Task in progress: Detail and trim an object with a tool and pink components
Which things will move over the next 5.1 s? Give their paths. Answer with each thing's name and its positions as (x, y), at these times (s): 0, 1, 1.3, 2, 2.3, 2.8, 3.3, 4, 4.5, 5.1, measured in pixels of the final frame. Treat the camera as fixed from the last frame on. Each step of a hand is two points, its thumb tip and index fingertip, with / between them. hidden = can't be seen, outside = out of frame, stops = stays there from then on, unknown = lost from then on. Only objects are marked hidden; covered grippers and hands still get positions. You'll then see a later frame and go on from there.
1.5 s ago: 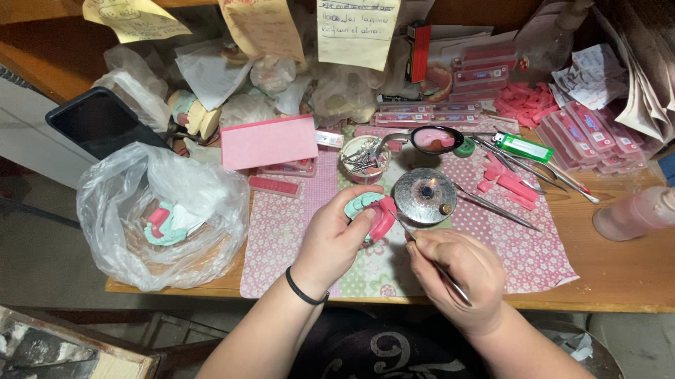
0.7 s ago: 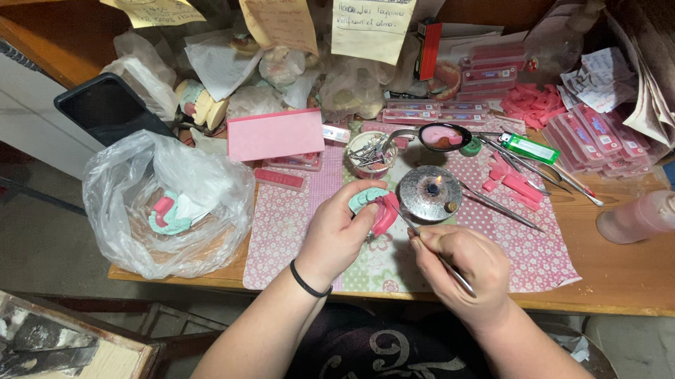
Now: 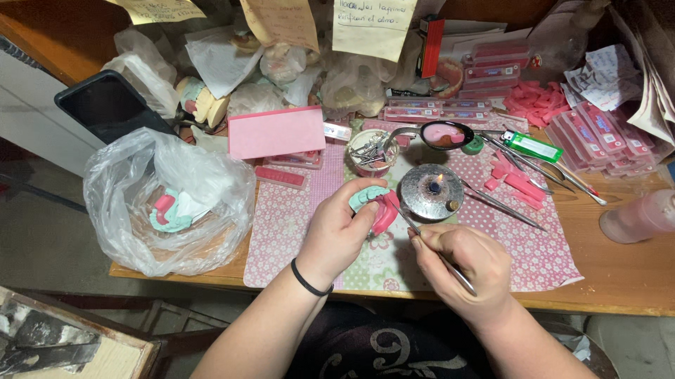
metal scalpel: (436, 253) (435, 252) (434, 252) (437, 251) (437, 247) (437, 249) (434, 260) (431, 258) (426, 259) (424, 262)
left hand: (372, 206)/(384, 187) (373, 206)/(385, 187) (374, 207)/(384, 187) (372, 205)/(383, 185) (375, 205)/(380, 183) (379, 205)/(375, 185) (373, 199)/(362, 183) stops
right hand: (417, 243)/(431, 249) (417, 243)/(430, 248) (418, 243)/(431, 248) (418, 242)/(432, 251) (418, 240)/(432, 247) (416, 240)/(429, 249) (415, 247)/(429, 255) (409, 246)/(420, 245) (407, 246)/(418, 254) (405, 247)/(418, 256)

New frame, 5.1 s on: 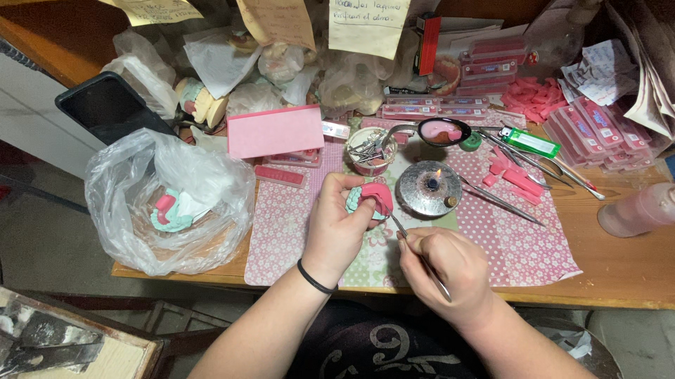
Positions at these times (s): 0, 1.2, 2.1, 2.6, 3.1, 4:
metal scalpel: (423, 259) (417, 262) (418, 263) (418, 263) (418, 264) (428, 224)
left hand: (372, 200)/(361, 185) (370, 198)/(359, 183) (370, 198)/(359, 183) (369, 197)/(359, 183) (369, 197)/(359, 183) (387, 218)/(380, 168)
right hand: (404, 244)/(416, 253) (400, 248)/(413, 258) (401, 248)/(416, 263) (402, 250)/(416, 264) (402, 251)/(415, 263) (392, 237)/(410, 235)

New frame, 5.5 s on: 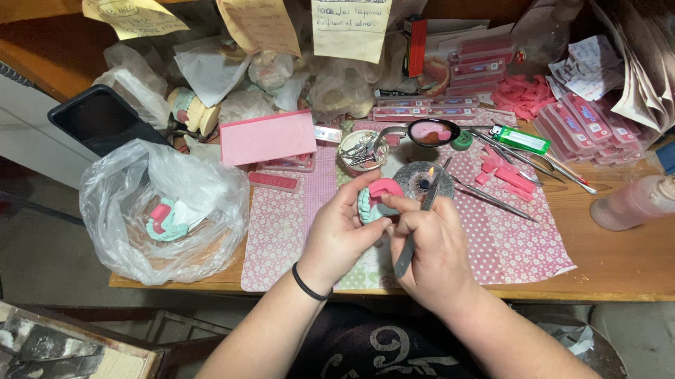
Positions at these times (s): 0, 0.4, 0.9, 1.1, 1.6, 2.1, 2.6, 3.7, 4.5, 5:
metal scalpel: (421, 219) (418, 215) (406, 222) (423, 226) (498, 202) (484, 126) (511, 176) (424, 227) (419, 227) (483, 214)
left hand: (388, 224)/(378, 175) (383, 227)/(376, 174) (379, 225)/(368, 174) (384, 220)/(374, 173) (382, 216)/(367, 175) (383, 217)/(367, 177) (392, 228)/(368, 184) (395, 237)/(384, 186) (396, 235)/(388, 193) (401, 238)/(378, 184)
right hand: (394, 228)/(402, 234) (392, 222)/(400, 231) (385, 226)/(393, 237) (397, 234)/(409, 240) (439, 212)/(479, 214) (442, 124)/(477, 120) (459, 181)/(490, 194) (395, 231)/(406, 243) (392, 232)/(401, 242) (431, 231)/(458, 231)

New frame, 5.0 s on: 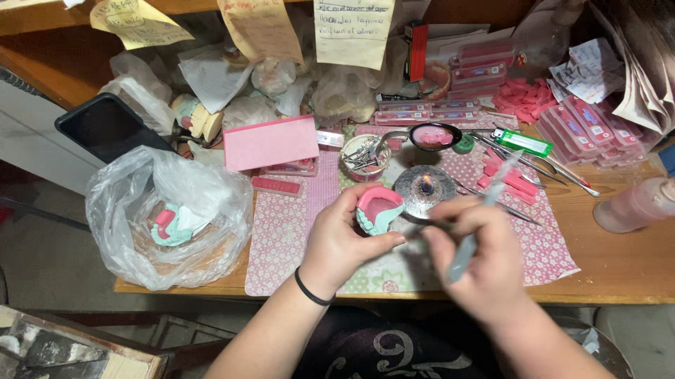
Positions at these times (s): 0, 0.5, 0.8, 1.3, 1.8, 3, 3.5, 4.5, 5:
teal dental cast with pink wax: (379, 210) (380, 214) (378, 213) (379, 213) (394, 225) (415, 251) (391, 229) (385, 222) (391, 222)
metal scalpel: (483, 216) (531, 145) (492, 115) (521, 115) (464, 222) (481, 228) (506, 202) (475, 202) (473, 208)
left hand: (402, 240)/(379, 187) (399, 242)/(382, 188) (397, 240)/(381, 188) (398, 240)/(382, 188) (409, 254)/(398, 197) (395, 265)/(393, 240) (378, 241)/(400, 198) (372, 232)/(393, 191) (393, 244)/(393, 190)
right hand: (432, 233)/(459, 233) (482, 169)/(518, 154) (455, 130)/(487, 108) (472, 116)/(515, 104) (411, 248)/(452, 241) (438, 256)/(473, 256) (484, 242)/(469, 204) (487, 221)/(478, 203) (473, 223)/(467, 208)

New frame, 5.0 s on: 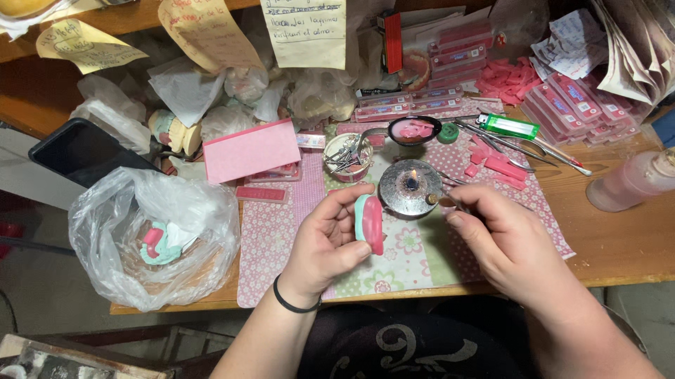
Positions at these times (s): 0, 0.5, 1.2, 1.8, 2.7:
metal scalpel: (454, 201) (404, 211) (396, 216) (396, 221) (393, 226)
left hand: (371, 247)/(370, 190) (384, 253)/(374, 198) (382, 254)/(376, 200) (379, 253)/(375, 199) (378, 247)/(367, 193)
right hand: (454, 216)/(448, 201) (400, 255)/(426, 235) (389, 259)/(421, 232) (389, 255)/(425, 238) (385, 245)/(422, 235)

